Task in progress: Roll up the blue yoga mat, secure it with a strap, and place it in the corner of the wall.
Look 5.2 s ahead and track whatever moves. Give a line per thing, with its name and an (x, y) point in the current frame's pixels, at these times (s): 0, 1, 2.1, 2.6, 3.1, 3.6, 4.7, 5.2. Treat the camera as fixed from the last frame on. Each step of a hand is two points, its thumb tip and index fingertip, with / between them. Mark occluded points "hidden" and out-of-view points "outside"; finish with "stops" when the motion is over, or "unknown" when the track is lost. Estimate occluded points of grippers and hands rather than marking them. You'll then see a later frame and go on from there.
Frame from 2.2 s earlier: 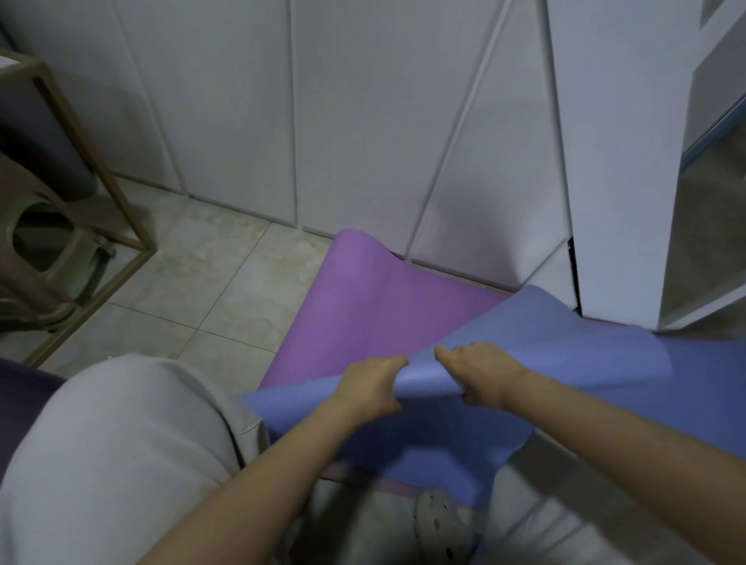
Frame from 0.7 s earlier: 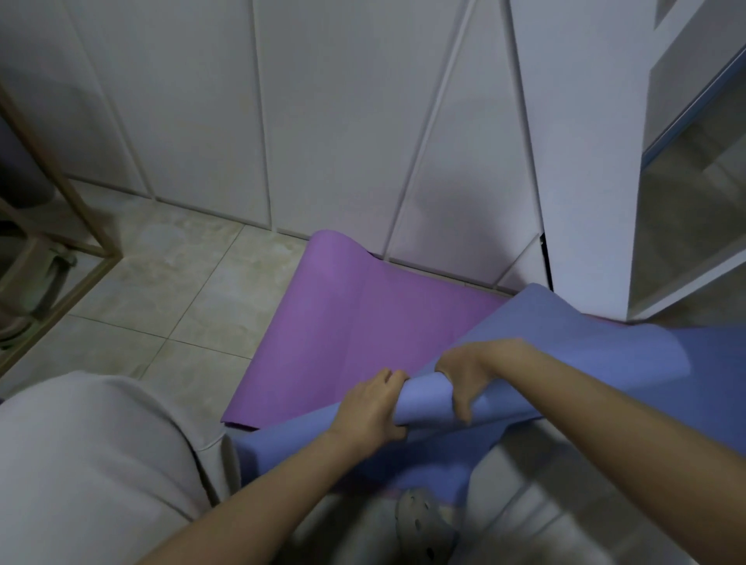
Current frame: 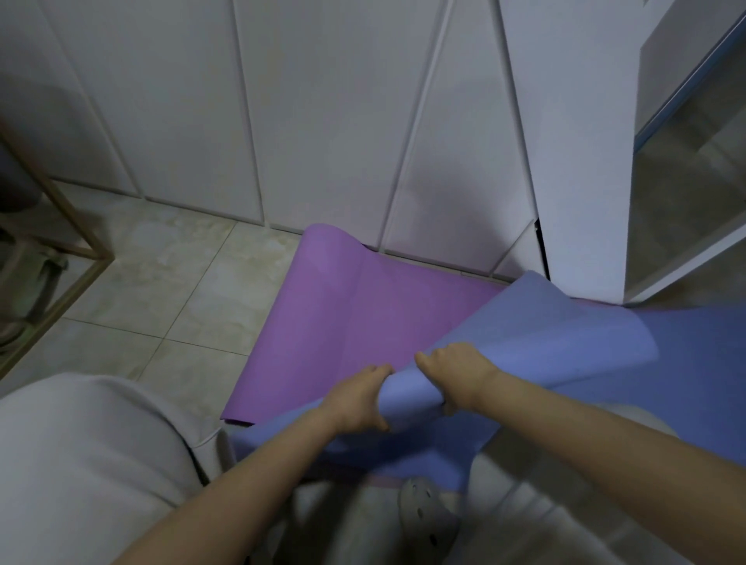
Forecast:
blue yoga mat: (414, 390) (433, 415) (433, 408) (440, 406) (449, 407) (458, 420) (441, 383) (464, 424)
left hand: (393, 425)/(393, 378) (411, 448)/(420, 399) (411, 444)/(410, 392) (422, 431)/(408, 392) (429, 442)/(423, 392) (447, 455)/(426, 396) (414, 435)/(406, 364) (421, 473)/(432, 392)
right hand: (439, 392)/(424, 355) (460, 418)/(445, 375) (453, 413)/(438, 368) (463, 424)/(452, 394) (473, 406)/(450, 361) (487, 434)/(482, 403) (464, 394)/(466, 361) (489, 453)/(478, 423)

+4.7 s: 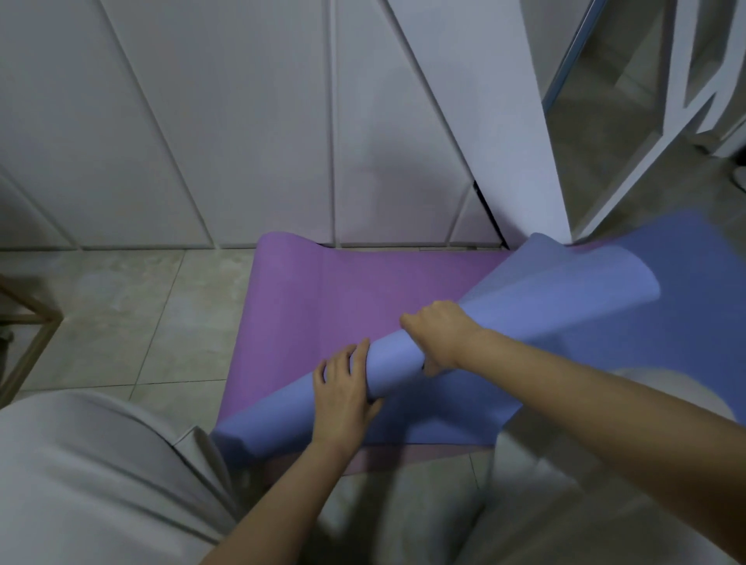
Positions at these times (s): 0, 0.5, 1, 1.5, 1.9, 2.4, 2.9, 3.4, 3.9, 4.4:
blue yoga mat: (402, 355) (432, 387) (451, 405) (477, 420) (475, 422) (494, 417) (508, 427) (515, 415) (521, 438) (524, 440)
left hand: (389, 409)/(366, 346) (403, 443)/(397, 366) (430, 433)/(428, 381) (466, 485)/(445, 392) (454, 469)/(455, 396) (479, 449)/(475, 393) (488, 496)/(479, 404) (498, 439)/(492, 382) (472, 412)/(467, 390) (492, 396)/(453, 383)
right hand: (424, 359)/(418, 328) (454, 406)/(445, 382) (480, 413)/(457, 368) (498, 430)/(483, 389) (487, 430)/(489, 402) (520, 429)/(497, 377) (523, 435)/(521, 406) (541, 419)/(514, 376) (546, 444)/(517, 406) (544, 436)/(518, 410)

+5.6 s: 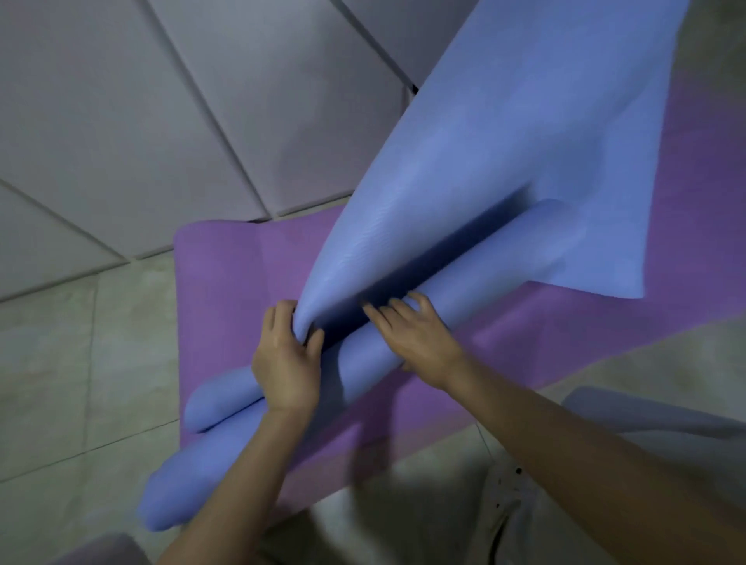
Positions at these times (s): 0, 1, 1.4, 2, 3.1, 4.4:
blue yoga mat: (390, 291) (505, 347) (493, 334) (470, 307) (457, 305) (304, 399)
left hand: (309, 329)/(300, 319) (402, 381)/(400, 350) (375, 322)/(350, 293) (400, 313)/(366, 280) (383, 287)/(375, 270) (185, 373)/(170, 348)
right hand: (416, 368)/(374, 294) (545, 418)/(520, 394) (517, 386)/(510, 383) (479, 320)/(467, 332) (492, 344)/(465, 315) (356, 414)/(324, 359)

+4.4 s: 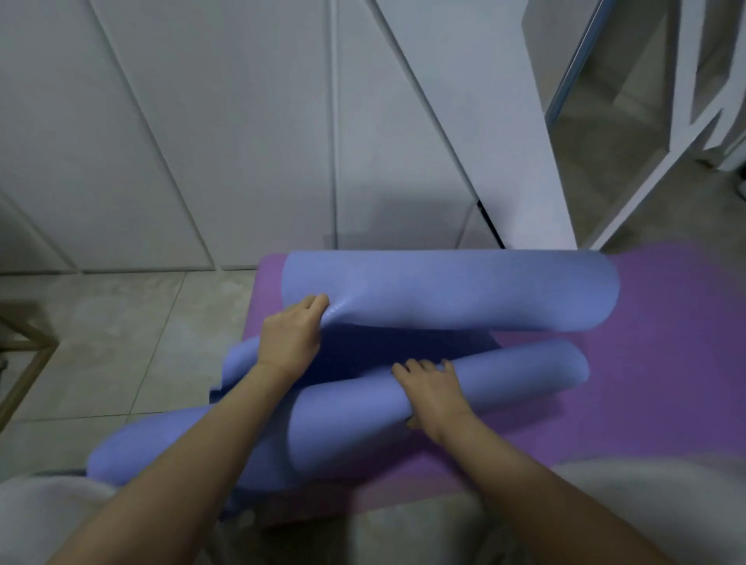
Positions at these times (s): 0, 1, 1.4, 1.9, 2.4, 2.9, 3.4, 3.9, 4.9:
blue yoga mat: (379, 384) (403, 426) (401, 448) (399, 465) (418, 469) (407, 471) (416, 468) (418, 463) (421, 441)
left hand: (301, 342)/(313, 316) (345, 466)/(372, 382) (370, 423)/(390, 397) (372, 479)/(398, 417) (391, 488)/(411, 411) (368, 492)/(395, 433) (385, 492)/(403, 418) (361, 504)/(410, 405) (377, 451)/(405, 393)
right hand: (410, 411)/(395, 364) (420, 444)/(423, 397) (407, 471)/(400, 435) (408, 517)/(402, 427) (421, 482)/(432, 414) (402, 482)/(414, 445) (428, 500)/(427, 428) (425, 471)/(426, 418) (432, 467)/(436, 389)

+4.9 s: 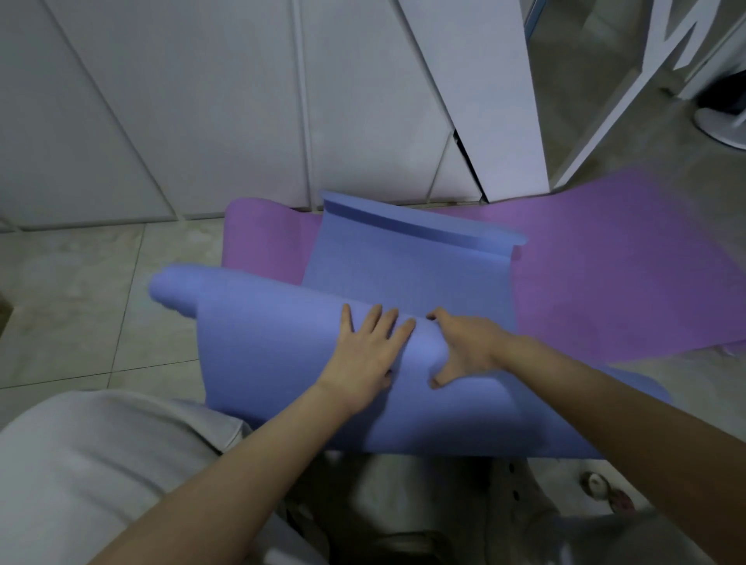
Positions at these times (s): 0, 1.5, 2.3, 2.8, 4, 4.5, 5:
blue yoga mat: (416, 361) (420, 364) (403, 385) (431, 357) (422, 352) (417, 356) (416, 366)
left hand: (376, 374)/(398, 319) (373, 409)/(404, 339) (380, 403)/(406, 340) (372, 401)/(415, 336) (351, 389)/(395, 321) (363, 359)/(415, 306) (364, 370)/(403, 323)
right hand: (428, 382)/(426, 315) (429, 373)/(432, 315) (420, 424)/(411, 348) (435, 374)/(444, 311) (422, 374)/(438, 310) (417, 367)/(422, 331) (409, 397)/(427, 322)

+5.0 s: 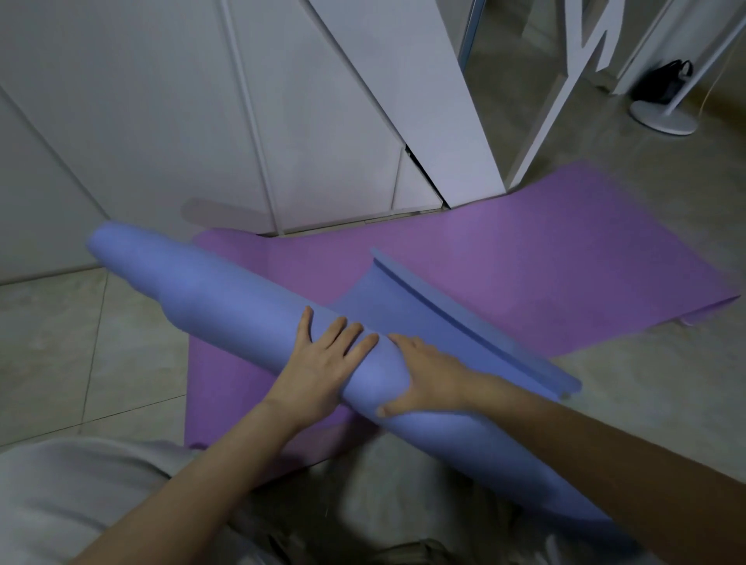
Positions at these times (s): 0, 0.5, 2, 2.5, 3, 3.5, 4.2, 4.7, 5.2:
blue yoga mat: (379, 375) (389, 362) (312, 279) (342, 266) (323, 275) (339, 258) (294, 253) (289, 230) (289, 228)
left hand: (331, 386)/(362, 334) (327, 387)/(357, 331) (341, 324)/(286, 290) (355, 351)/(311, 305) (340, 333)/(294, 293) (356, 347)/(304, 307) (305, 323)/(277, 262) (324, 308)/(263, 260) (306, 309)/(261, 235)
right hand: (373, 406)/(386, 331) (389, 385)/(413, 326) (340, 314)/(358, 270) (327, 308)/(364, 276) (326, 344)/(357, 282) (308, 288)/(369, 243) (303, 309)/(305, 244) (246, 282)/(318, 205) (304, 281)/(295, 203)

